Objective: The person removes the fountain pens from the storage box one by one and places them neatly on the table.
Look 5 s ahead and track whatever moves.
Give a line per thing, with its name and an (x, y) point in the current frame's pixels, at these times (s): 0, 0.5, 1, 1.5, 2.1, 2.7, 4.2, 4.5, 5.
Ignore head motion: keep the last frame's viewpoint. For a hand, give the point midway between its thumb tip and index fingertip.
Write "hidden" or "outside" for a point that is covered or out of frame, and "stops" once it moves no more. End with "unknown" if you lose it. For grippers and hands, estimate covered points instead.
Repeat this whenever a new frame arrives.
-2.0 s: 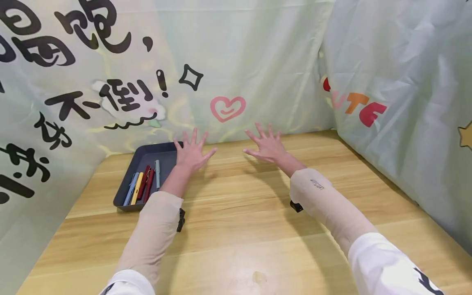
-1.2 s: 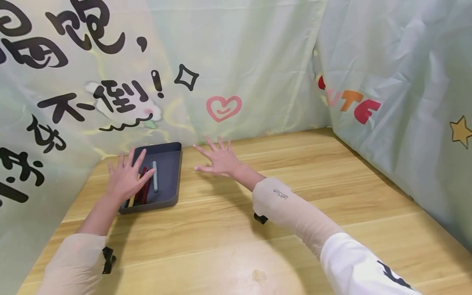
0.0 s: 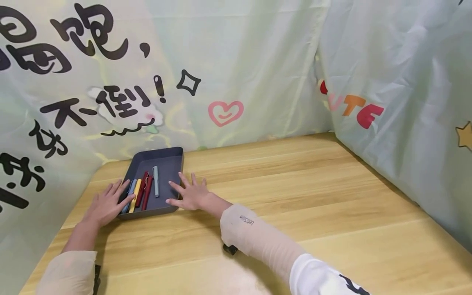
dark gray storage tray: (151, 182) (158, 180) (165, 180) (174, 180) (187, 180) (197, 179) (216, 182) (218, 183) hidden

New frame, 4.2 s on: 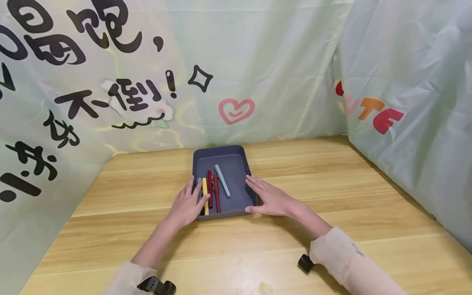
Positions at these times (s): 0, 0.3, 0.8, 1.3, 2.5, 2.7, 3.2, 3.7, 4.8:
dark gray storage tray: (223, 181) (226, 183) hidden hidden (236, 196) stops
pale blue-gray fountain pen: (223, 181) (223, 181) (223, 181) (223, 181) (223, 181) (223, 181) (223, 181) (225, 194) (227, 194)

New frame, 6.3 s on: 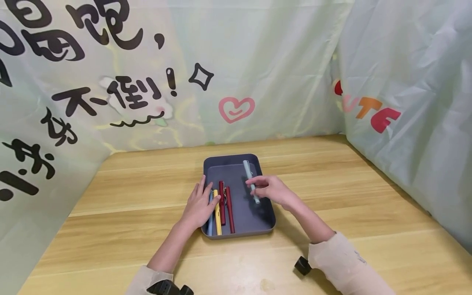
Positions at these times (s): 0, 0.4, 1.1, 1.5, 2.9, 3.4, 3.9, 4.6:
pale blue-gray fountain pen: (251, 181) (264, 178) (279, 182) (280, 187) stops
right hand: (254, 189) (267, 184) (283, 188) (283, 190) (282, 192) (282, 193) (281, 193) (282, 187)

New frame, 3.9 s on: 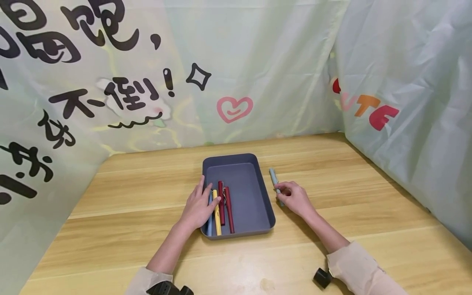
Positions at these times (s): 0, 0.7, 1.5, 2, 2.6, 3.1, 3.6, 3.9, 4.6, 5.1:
red fountain pen: (229, 210) (229, 210) (229, 210) (230, 210) (231, 209) (234, 208) (235, 206) (235, 205) (238, 201) (249, 191)
right hand: (281, 192) (281, 187) (239, 202) (231, 211) (232, 212) (234, 212) (235, 208) (236, 207) (239, 204) (250, 196)

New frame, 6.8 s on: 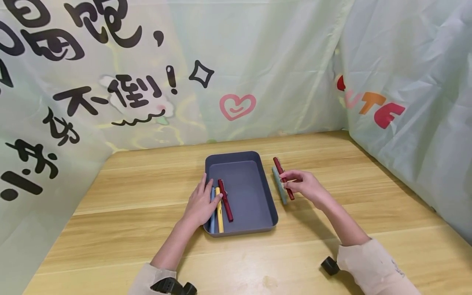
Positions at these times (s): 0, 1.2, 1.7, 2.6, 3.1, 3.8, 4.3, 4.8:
right hand: (287, 182) (293, 183) (292, 184) (293, 187) (293, 187) (293, 186) (292, 182) (269, 183)

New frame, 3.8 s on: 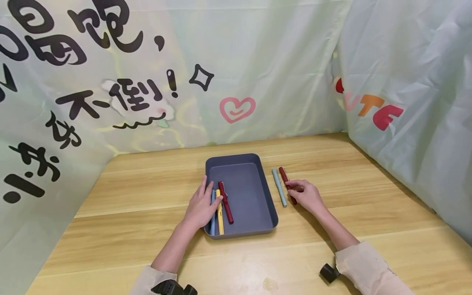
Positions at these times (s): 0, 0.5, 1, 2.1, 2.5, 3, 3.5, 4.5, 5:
right hand: (293, 188) (292, 184) (268, 185) (227, 204) (226, 208) (228, 209) (229, 208) (232, 206) (237, 204)

